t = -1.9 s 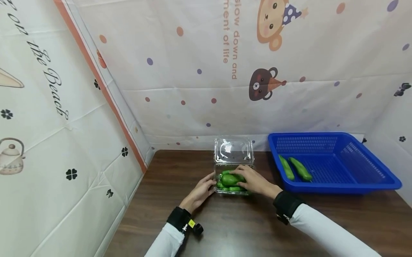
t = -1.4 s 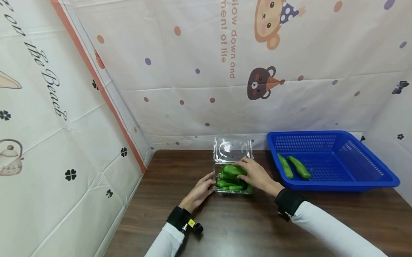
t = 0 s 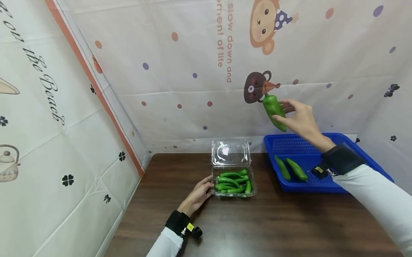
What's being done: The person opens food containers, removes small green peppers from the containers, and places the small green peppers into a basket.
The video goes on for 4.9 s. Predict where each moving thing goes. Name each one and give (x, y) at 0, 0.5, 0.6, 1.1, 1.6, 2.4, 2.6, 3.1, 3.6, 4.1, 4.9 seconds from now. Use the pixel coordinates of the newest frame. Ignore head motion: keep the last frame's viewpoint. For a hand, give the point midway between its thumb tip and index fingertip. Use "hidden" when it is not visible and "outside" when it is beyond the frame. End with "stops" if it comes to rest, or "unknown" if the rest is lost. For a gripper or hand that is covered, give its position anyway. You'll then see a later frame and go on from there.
large plump green pepper: (275, 112) (291, 114) (293, 116) (297, 133) (293, 157) (292, 167) (292, 167) (292, 168) stops
right hand: (280, 110) (297, 112) (299, 114) (301, 131) (298, 156) (296, 171) (296, 171) (297, 168) (288, 146) (254, 138) (226, 175)

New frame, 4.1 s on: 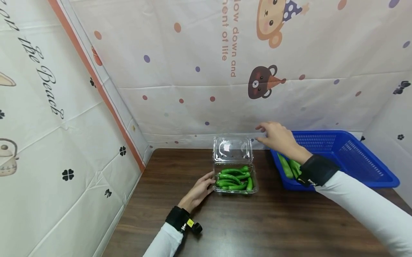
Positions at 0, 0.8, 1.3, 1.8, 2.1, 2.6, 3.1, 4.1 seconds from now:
bunch of small green peppers: (230, 173) (230, 173) (226, 174) (226, 175) (226, 174) (228, 170) (235, 155) (271, 121)
right hand: (258, 135) (228, 172) (227, 177) (227, 177) (227, 176) (227, 172) (234, 157) (271, 120)

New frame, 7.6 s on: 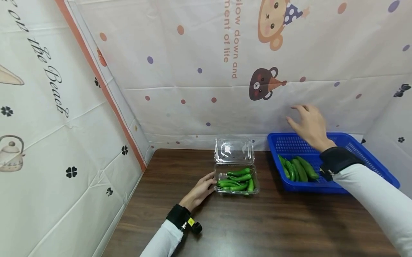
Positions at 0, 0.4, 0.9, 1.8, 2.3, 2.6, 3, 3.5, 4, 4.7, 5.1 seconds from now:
bunch of slender green peppers: (240, 174) (240, 174) (240, 174) (236, 175) (234, 177) (233, 176) (234, 173) (233, 169) (238, 146) (265, 119) (285, 113)
right hand: (292, 114) (265, 115) (245, 138) (241, 178) (239, 180) (238, 179) (237, 178) (237, 172) (241, 149) (268, 123) (287, 116)

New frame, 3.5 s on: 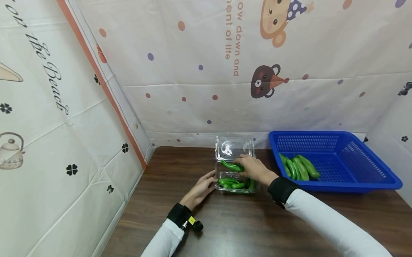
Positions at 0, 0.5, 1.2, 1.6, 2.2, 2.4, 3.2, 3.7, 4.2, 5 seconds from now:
bunch of slender green peppers: (234, 167) (239, 144) (267, 117) (287, 111) (300, 124) (303, 133) (298, 163) (299, 162) (301, 166) (301, 166)
right hand: (238, 171) (242, 148) (270, 121) (289, 114) (304, 129) (308, 138) (306, 168) (306, 170) (305, 144) (277, 115)

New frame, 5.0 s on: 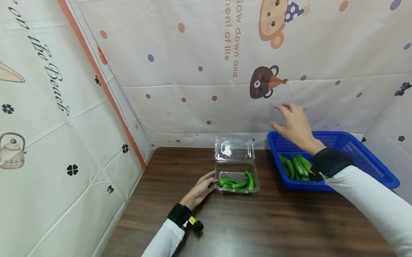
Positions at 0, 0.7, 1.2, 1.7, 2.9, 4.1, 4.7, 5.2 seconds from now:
small green pepper: (229, 181) (229, 181) (229, 181) (229, 181) (226, 178) (229, 158) (233, 150) (239, 136)
right hand: (276, 116) (246, 130) (236, 158) (228, 175) (226, 181) (229, 161) (232, 151) (237, 136)

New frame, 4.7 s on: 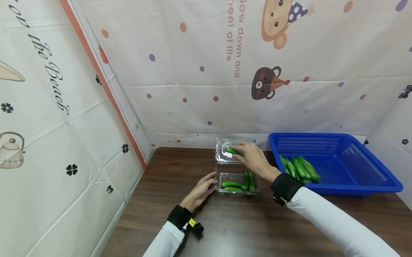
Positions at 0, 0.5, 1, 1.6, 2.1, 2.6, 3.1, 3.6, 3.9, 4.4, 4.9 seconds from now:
small green pepper: (234, 151) (240, 138) (255, 122) (284, 117) (300, 126) (304, 142) (296, 159) (296, 164) (299, 171) stops
right hand: (233, 152) (238, 138) (254, 122) (285, 117) (301, 126) (305, 142) (299, 160) (300, 164) (299, 157) (291, 131) (265, 131)

